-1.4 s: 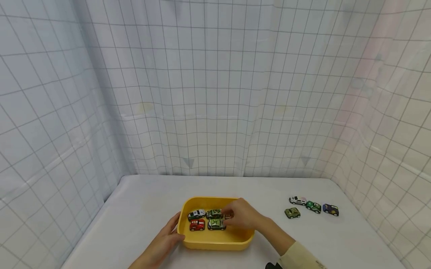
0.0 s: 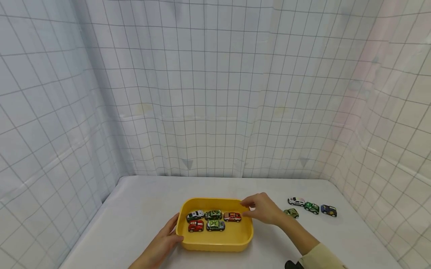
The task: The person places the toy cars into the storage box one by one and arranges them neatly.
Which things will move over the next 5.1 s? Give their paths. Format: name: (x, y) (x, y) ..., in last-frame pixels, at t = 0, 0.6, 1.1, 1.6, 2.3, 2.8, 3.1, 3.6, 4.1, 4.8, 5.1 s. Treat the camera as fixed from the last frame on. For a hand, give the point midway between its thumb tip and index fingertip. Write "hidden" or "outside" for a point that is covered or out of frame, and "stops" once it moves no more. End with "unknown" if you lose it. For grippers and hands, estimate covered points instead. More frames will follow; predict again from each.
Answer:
dark blue toy car: (329, 210) (329, 210) (329, 210) (329, 210) (329, 210) (329, 210) (328, 210) (328, 209) (327, 209) (331, 207) (329, 201)
right hand: (234, 210) (249, 207) (266, 205) (278, 203) (303, 201) (318, 203) (325, 207) (325, 210) (323, 209) (325, 206) (323, 200)

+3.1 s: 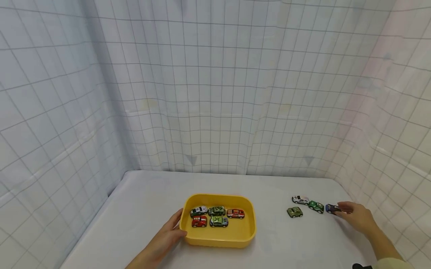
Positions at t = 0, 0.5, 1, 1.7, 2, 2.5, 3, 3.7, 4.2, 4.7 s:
dark blue toy car: (333, 209) (332, 209) (332, 209) (336, 206) (334, 201) (318, 190) (307, 189) (293, 189) (280, 192) (266, 197)
right hand: (329, 207) (329, 209) (327, 208) (330, 206) (328, 199) (312, 192) (301, 190) (287, 190) (275, 193) (261, 198)

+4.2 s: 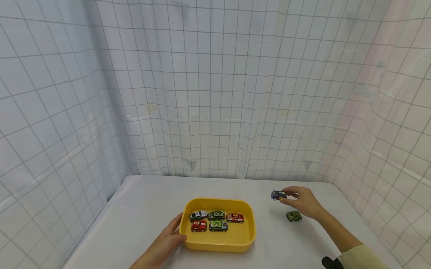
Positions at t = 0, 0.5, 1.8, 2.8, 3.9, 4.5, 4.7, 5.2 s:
dark blue toy car: (279, 195) (265, 201) (239, 215) (236, 223) (234, 226) stops
right hand: (274, 197) (260, 202) (233, 215) (230, 224) (227, 227) (226, 223) (229, 219) (236, 214)

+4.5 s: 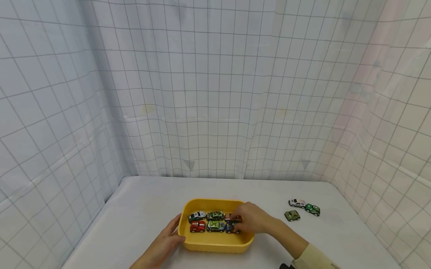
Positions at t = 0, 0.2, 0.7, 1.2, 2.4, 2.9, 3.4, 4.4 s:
right hand: (225, 224) (227, 220) (235, 214) (249, 209) (291, 198) (301, 200) (305, 204) (302, 207)

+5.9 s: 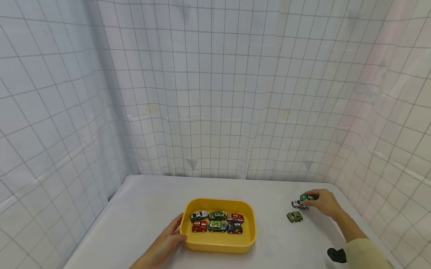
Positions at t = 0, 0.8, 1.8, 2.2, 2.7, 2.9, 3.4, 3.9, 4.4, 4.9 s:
green and black toy car: (308, 198) (293, 198) (277, 198) (269, 200) (260, 203) (254, 204) (239, 210) (217, 220) (206, 226) (198, 230)
right hand: (296, 199) (282, 199) (265, 200) (256, 202) (247, 205) (241, 207) (226, 212) (205, 223) (194, 228) (186, 233)

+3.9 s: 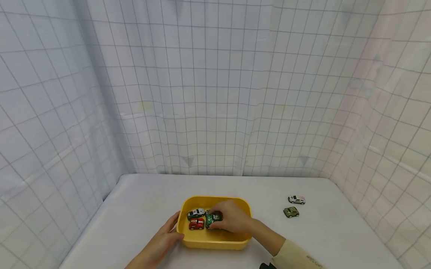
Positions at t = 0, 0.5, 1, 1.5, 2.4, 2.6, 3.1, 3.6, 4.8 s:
green and black toy car: (214, 218) (203, 224) (195, 229) (192, 234) stops
right hand: (202, 221) (191, 227) (183, 232) (183, 234) (184, 231) (187, 229) (193, 226) (204, 219) (238, 209)

